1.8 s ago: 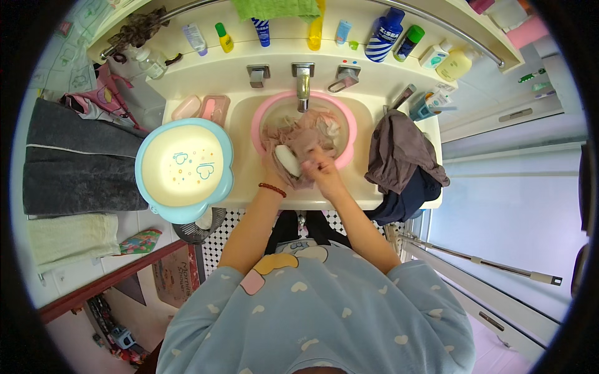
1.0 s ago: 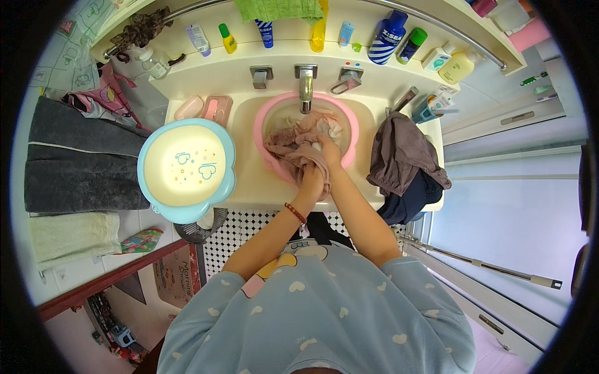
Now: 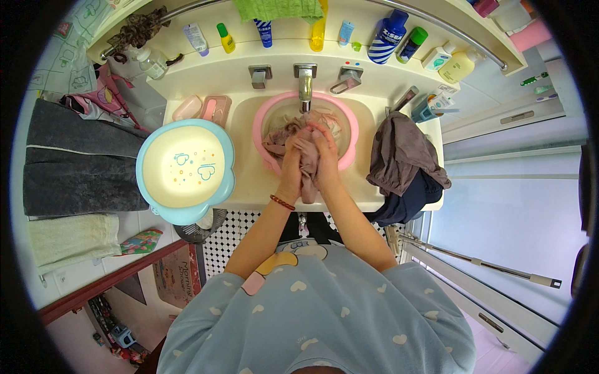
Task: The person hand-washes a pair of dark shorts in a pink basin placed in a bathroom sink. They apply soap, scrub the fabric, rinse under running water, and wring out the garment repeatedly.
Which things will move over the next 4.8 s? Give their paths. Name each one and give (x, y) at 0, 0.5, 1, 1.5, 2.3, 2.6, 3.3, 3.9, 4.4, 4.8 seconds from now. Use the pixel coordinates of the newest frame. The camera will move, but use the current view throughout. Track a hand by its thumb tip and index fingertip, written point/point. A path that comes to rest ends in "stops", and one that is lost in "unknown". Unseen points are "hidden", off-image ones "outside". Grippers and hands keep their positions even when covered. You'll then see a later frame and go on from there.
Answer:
white oval soap bar: hidden hidden hidden hidden (316, 134) (340, 138) (346, 134) (326, 133) (326, 107) (295, 155)
dusty pink garment: (299, 151) (294, 149) (294, 147) (292, 149) (291, 154) (300, 156) (291, 149) (292, 146) (286, 148) (283, 153)
left hand: (293, 142)/(305, 132) (293, 139)/(307, 132) (312, 159)/(314, 139) (303, 152)/(314, 142) (288, 152)/(304, 140) (266, 140)/(290, 125) (242, 136)/(262, 122) (294, 154)/(300, 138) (257, 142)/(283, 125) (281, 152)/(307, 145)
right hand: (314, 136)/(309, 125) (301, 138)/(304, 125) (313, 132)/(311, 126) (312, 127)/(313, 122) (306, 128)/(315, 116) (344, 127)/(350, 113) (336, 132)/(339, 108) (322, 138)/(301, 105) (316, 113)/(320, 95) (287, 158)/(294, 146)

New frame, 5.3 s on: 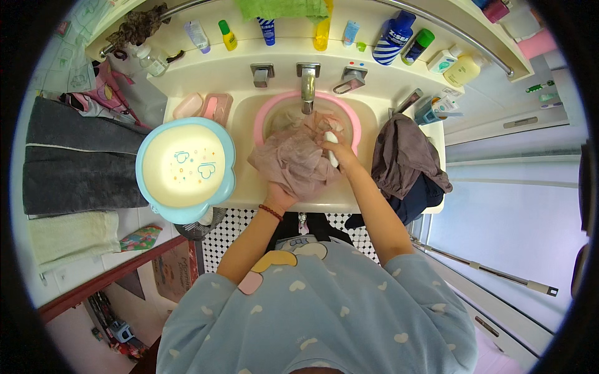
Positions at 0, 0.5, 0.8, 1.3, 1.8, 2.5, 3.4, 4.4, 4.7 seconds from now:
white oval soap bar: (332, 149) (317, 148) (299, 152) (317, 134) (416, 144) (410, 148) (410, 148) (414, 140) (451, 172)
dusty pink garment: (293, 160) (286, 155) (292, 154) (299, 163) (306, 156) (307, 155) (302, 151) (302, 160) (302, 160)
dark brown shorts: (406, 155) (406, 155) (406, 155) (406, 155) (406, 155) (406, 155) (406, 155) (414, 157) (425, 155)
left hand: (273, 158)/(297, 150) (277, 145)/(302, 135) (291, 149)/(311, 142) (291, 152)/(306, 143) (288, 142)/(306, 134) (295, 134)/(315, 130) (305, 143)/(316, 141) (382, 159)/(375, 145) (384, 160)/(384, 150)
right hand: (320, 143)/(321, 134) (309, 148)/(313, 132) (293, 155)/(299, 143) (312, 138)/(319, 124) (411, 138)/(415, 134) (331, 146)/(327, 151) (306, 141)/(310, 149) (401, 145)/(421, 134) (461, 172)/(458, 162)

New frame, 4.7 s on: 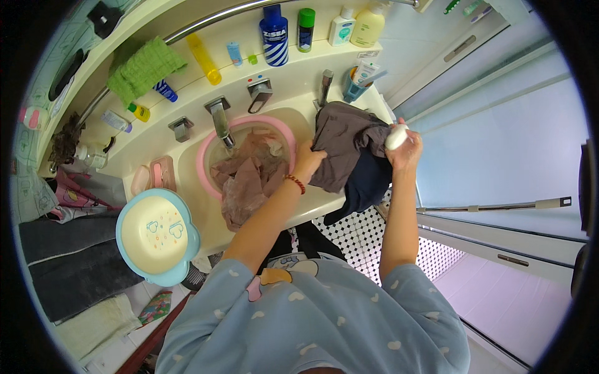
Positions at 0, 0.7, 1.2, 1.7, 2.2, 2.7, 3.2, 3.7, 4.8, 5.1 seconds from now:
white oval soap bar: (396, 137) (404, 145) (417, 74) (377, 10) outside outside (286, 8) (351, 197) (299, 162) (255, 166)
dark brown shorts: (343, 140) (337, 129) (320, 134) (257, 152) (165, 142) (143, 133) (160, 162) (203, 265) (206, 197) (228, 172)
left hand: (326, 154)/(324, 144) (303, 129)/(309, 106) (273, 121)/(283, 124) (227, 120)/(240, 105) (89, 91)/(104, 78) (63, 98)/(76, 83) (76, 117)/(90, 102) (204, 264)/(212, 261) (183, 182)/(201, 170) (242, 172)/(228, 167)
right hand: (409, 130)/(402, 121) (402, 142)/(397, 125) (429, 93)/(371, 39) (396, 27)/outside outside outside (293, 12)/outside (360, 207)/(329, 189) (299, 163)/(295, 125) (269, 168)/(249, 147)

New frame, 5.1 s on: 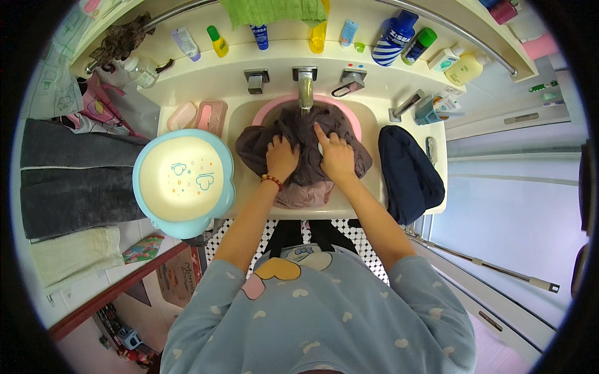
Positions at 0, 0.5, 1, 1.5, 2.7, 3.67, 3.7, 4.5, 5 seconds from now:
white oval soap bar: (321, 148) (327, 144) (332, 141) (337, 137) (309, 139) (280, 183) (276, 183) (263, 172) (291, 163)
dark brown shorts: (304, 145) (304, 145) (305, 148) (296, 138) (288, 160) (299, 154) (292, 156) (290, 158) (298, 149)
left hand: (297, 147)/(284, 136) (293, 146)/(291, 145) (302, 154)/(300, 156) (267, 132)/(279, 127) (274, 150)/(286, 138) (262, 164)/(278, 153) (260, 165)/(275, 154) (269, 161)/(263, 144) (302, 142)/(308, 133)
right hand: (329, 155)/(319, 126) (318, 142)/(317, 131) (312, 153)/(315, 152) (333, 151)/(330, 120) (296, 144)/(302, 121) (281, 156)/(288, 140) (286, 151)/(293, 136) (313, 164)/(310, 154) (308, 137)/(306, 124)

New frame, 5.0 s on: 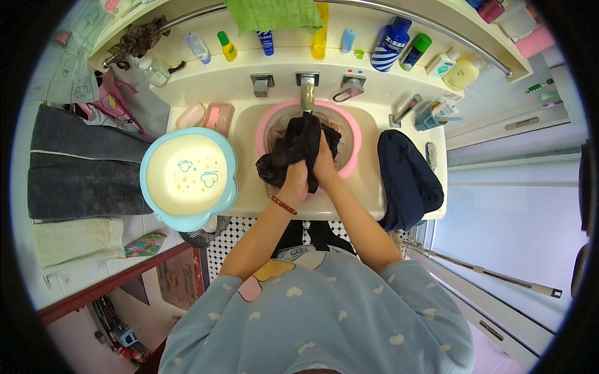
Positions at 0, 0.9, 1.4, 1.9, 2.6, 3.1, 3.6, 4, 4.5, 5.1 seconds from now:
white oval soap bar: (293, 163) (336, 153) (337, 143) (310, 137) (261, 128) (249, 106) (285, 121) (311, 133) (339, 147) (345, 146)
dark brown shorts: (299, 150) (309, 154) (321, 149) (328, 141) (303, 131) (285, 131) (296, 134) (297, 143) (324, 137) (338, 142)
left hand: (303, 143)/(310, 136) (316, 160)/(314, 141) (329, 155)/(329, 130) (331, 138)/(328, 118) (260, 117)/(270, 110) (230, 94)/(246, 86) (292, 143)/(285, 124) (287, 132)/(299, 120) (309, 92)/(323, 87) (324, 148)/(327, 125)
right hand: (309, 138)/(308, 127) (347, 136)/(335, 128) (351, 128)/(334, 116) (338, 136)/(329, 124) (368, 115)/(347, 110) (336, 132)/(327, 122) (302, 141)/(307, 124) (296, 124)/(306, 111) (355, 132)/(345, 116) (366, 129)/(348, 115)

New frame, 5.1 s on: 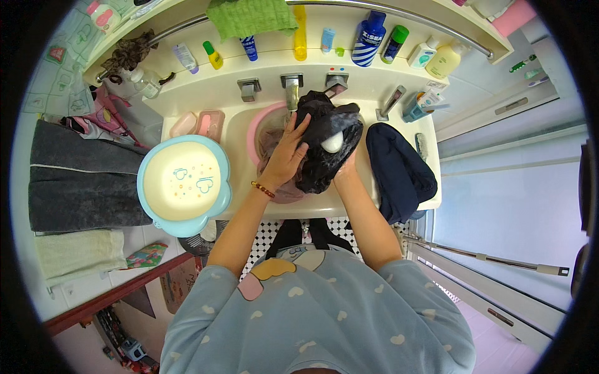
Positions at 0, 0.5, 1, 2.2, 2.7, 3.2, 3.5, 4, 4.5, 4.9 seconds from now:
white oval soap bar: (332, 142) (329, 139) (325, 136) (276, 142) (290, 148) (286, 149) (281, 151) (266, 152) hidden hidden
dark brown shorts: (325, 138) (318, 146) (319, 153) (293, 146) (303, 138) (307, 139) (303, 141) (314, 133) (300, 146) (300, 146)
left hand: (310, 145)/(312, 123) (307, 137)/(318, 132) (303, 138)/(317, 130) (284, 141)/(281, 129) (282, 142)/(291, 133) (286, 144)/(289, 131) (293, 149)/(284, 129) (297, 136)/(290, 111) (278, 142)/(294, 126) (278, 149)/(290, 140)
right hand: (352, 124)/(333, 112) (322, 114)/(314, 112) (333, 119)/(321, 115) (322, 167)/(323, 153) (323, 142)/(323, 131) (349, 119)/(329, 115) (337, 144)/(336, 148) (380, 128)/(370, 126) (293, 152)/(294, 126) (293, 165)/(289, 150)

